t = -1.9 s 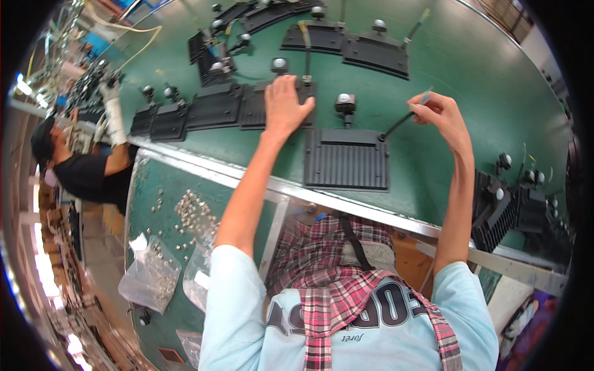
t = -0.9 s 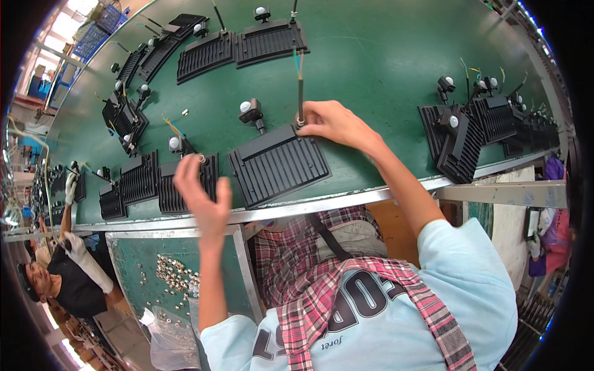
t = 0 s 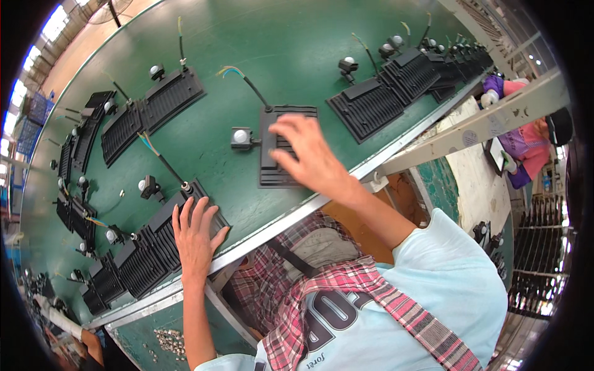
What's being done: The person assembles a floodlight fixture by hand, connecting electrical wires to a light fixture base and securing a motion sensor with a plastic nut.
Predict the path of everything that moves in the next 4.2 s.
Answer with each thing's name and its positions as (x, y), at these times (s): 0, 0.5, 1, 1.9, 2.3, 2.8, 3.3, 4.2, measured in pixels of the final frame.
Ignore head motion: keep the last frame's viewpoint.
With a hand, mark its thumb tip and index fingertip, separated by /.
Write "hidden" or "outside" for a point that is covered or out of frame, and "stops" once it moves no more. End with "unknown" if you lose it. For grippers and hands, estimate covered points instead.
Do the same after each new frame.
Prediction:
black floodlight with motion sensor: (184, 224) (164, 235) stops
black floodlight with motion sensor: (288, 147) (262, 164) (230, 184) (235, 198) stops
left hand: (222, 231)/(211, 212) (228, 219)/(210, 199) (240, 194)/(221, 175) (189, 168)/(196, 156) (159, 189)/(175, 176) (192, 180)/(196, 178) (180, 333)/(177, 331) (159, 303)/(158, 299)
right hand: (278, 150)/(280, 123) (273, 143)/(286, 125) (262, 130)/(259, 130) (205, 166)/(210, 176) (202, 175)/(205, 183) (204, 177)/(203, 176) (204, 168)/(208, 173) (204, 181)/(206, 185)

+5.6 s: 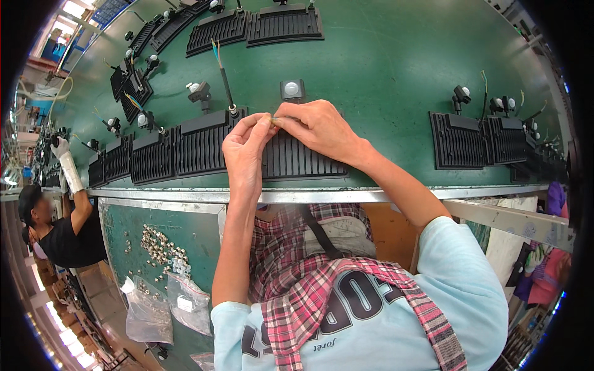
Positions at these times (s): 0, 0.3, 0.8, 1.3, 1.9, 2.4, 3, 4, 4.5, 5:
black floodlight with motion sensor: (459, 141) (459, 141) (459, 141) (459, 141) (459, 141) (459, 141) (459, 141) (459, 141) (459, 141) (384, 114)
small silver nut: hidden hidden hidden hidden (176, 190) (228, 142) (255, 134) (285, 107) (313, 110) (334, 113)
left hand: (262, 119)/(267, 114) (282, 115)/(283, 108) (162, 235)/(158, 234) (162, 228)/(161, 229) (179, 192)/(175, 188) (222, 145)/(224, 137) (245, 130)/(253, 120) (291, 125)/(275, 103) (340, 182)/(341, 164) (344, 178)/(341, 165)
right hand: (279, 124)/(278, 119) (287, 119)/(273, 103) (288, 115)/(285, 115) (278, 129)/(275, 125) (281, 123)/(280, 125) (277, 127)/(275, 126) (268, 133)/(267, 133) (288, 107)/(277, 101) (340, 103)/(342, 97) (377, 90)/(376, 83)

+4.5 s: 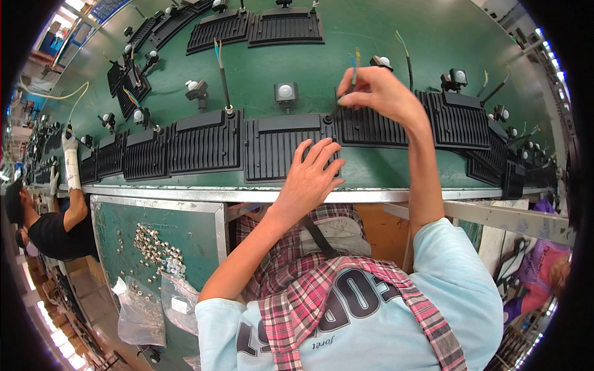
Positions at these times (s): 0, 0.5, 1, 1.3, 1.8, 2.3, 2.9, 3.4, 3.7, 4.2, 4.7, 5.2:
black floodlight with motion sensor: (206, 142) (206, 142) (167, 144) (139, 140) (132, 143) stops
black floodlight with motion sensor: (147, 153) (147, 153) (123, 156) (107, 152) (101, 154) stops
black floodlight with motion sensor: (110, 155) (110, 155) (95, 157) (87, 156) stops
black floodlight with motion sensor: (291, 147) (293, 146) (242, 135) (194, 128) (183, 131) stops
black floodlight with motion sensor: (374, 121) (376, 118) (366, 124) (309, 153) (289, 155) stops
small silver nut: (317, 110) (335, 115) (279, 104) (218, 101) (201, 102) stops
small white plastic ring: hidden hidden hidden hidden hidden hidden hidden hidden (184, 186) (247, 139) stops
left hand: (339, 182)/(340, 164) (344, 178)/(341, 166) (289, 162)/(287, 153) (228, 148)/(228, 140) (274, 113)/(269, 99) (270, 87)/(276, 83) (149, 207)/(149, 203) (160, 255)/(158, 254) (177, 191)/(179, 180) (241, 141)/(249, 134) stops
right hand: (343, 104)/(345, 99) (379, 94)/(378, 87) (374, 109)/(375, 92) (317, 142)/(316, 117) (305, 77)/(297, 77) (280, 96)/(276, 95) (272, 116)/(271, 121) (268, 122)/(264, 124) (269, 128)/(270, 135) (266, 137)/(264, 138) stops

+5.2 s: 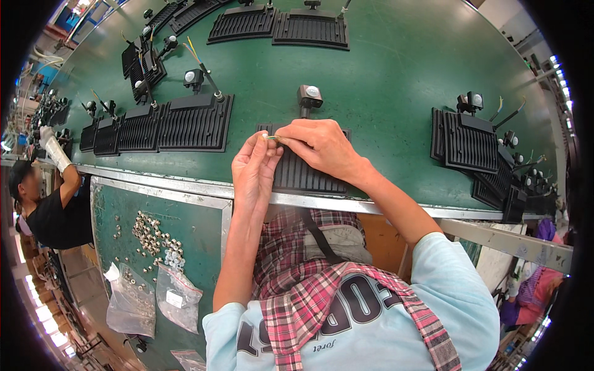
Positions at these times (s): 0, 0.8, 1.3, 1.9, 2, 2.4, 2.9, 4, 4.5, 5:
black floodlight with motion sensor: (303, 160) (303, 160) (303, 160) (303, 160) (303, 160) (303, 160) (303, 160) (302, 159) (352, 122) (371, 38)
black floodlight with motion sensor: (311, 30) (311, 30) (311, 30) (311, 30) (311, 30) (311, 30) (311, 30) (311, 30) (311, 30) (316, 8)
small white plastic ring: (265, 136) (292, 138) hidden hidden hidden hidden hidden hidden hidden hidden
small silver nut: hidden hidden hidden (178, 213) (208, 173) (266, 131) (288, 127) (361, 106) (402, 107) (403, 29)
left hand: (259, 138)/(265, 132) (287, 141)/(284, 131) (176, 232)/(172, 226) (182, 211)/(180, 207) (204, 179)/(204, 172) (254, 132)/(259, 129) (287, 133)/(275, 114) (313, 196)/(312, 135) (354, 155)/(367, 103) (378, 56)/(377, 29)
right hand: (287, 142)/(281, 136) (290, 134)/(280, 124) (290, 130)/(292, 133) (287, 134)/(282, 135) (289, 135)/(285, 134) (284, 136)/(281, 132) (294, 126)/(291, 113) (353, 113)/(358, 104) (422, 126)/(428, 114) (432, 143)/(439, 130)

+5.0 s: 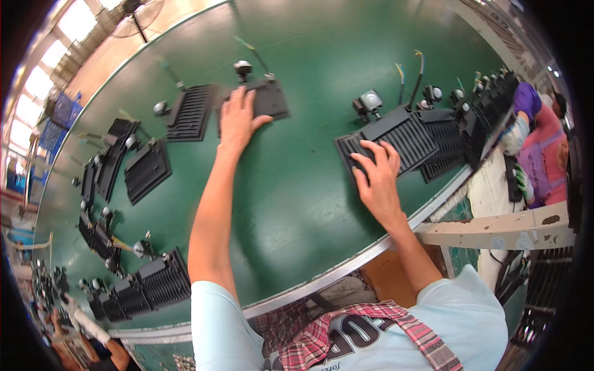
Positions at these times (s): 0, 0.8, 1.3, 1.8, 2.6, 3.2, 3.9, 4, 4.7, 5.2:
black floodlight with motion sensor: (252, 105) (240, 91) stops
black floodlight with motion sensor: (364, 162) (277, 248) (244, 266) stops
black floodlight with motion sensor: (399, 142) (342, 162) stops
small white plastic ring: hidden hidden hidden hidden hidden hidden (199, 317) (204, 305) (210, 290) (210, 289)
left hand: (268, 118)/(252, 92) (253, 222)/(247, 218) (219, 257)/(218, 238) (206, 255)/(210, 242) (202, 360)/(200, 361) (205, 358)/(201, 358) (198, 322)/(195, 315) (202, 311)/(199, 302) (205, 296)/(209, 285) (207, 294)/(214, 288)
right hand: (359, 172)/(358, 157) (317, 253)/(309, 243) (227, 248)/(228, 255) (223, 259)/(216, 254) (215, 267)/(219, 266) (216, 271)/(219, 270) (219, 282)/(222, 282) (221, 284)/(223, 283) stops

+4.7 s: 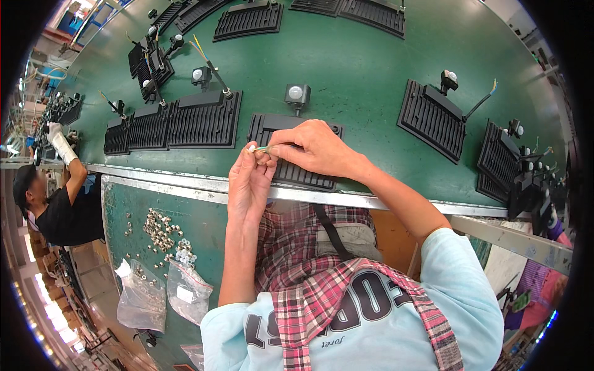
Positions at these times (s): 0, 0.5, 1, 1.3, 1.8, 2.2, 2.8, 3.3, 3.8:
small silver nut: hidden hidden hidden hidden hidden (216, 165) (258, 152) (292, 125) (335, 128)
left hand: (244, 150)/(254, 143) (248, 149)/(259, 148) (269, 149)/(269, 141) (236, 179)/(233, 173) (183, 230)/(176, 231) (215, 169)/(216, 167) (257, 152)/(260, 144) (287, 135)/(285, 122) (237, 110)/(211, 91)
right hand: (274, 151)/(275, 152) (275, 148)/(275, 148) (278, 150)/(271, 136) (283, 146)/(275, 138) (277, 153)/(277, 149) (278, 147)/(279, 149) (276, 152)/(277, 153) (293, 131)/(285, 129) (336, 124)/(340, 124)

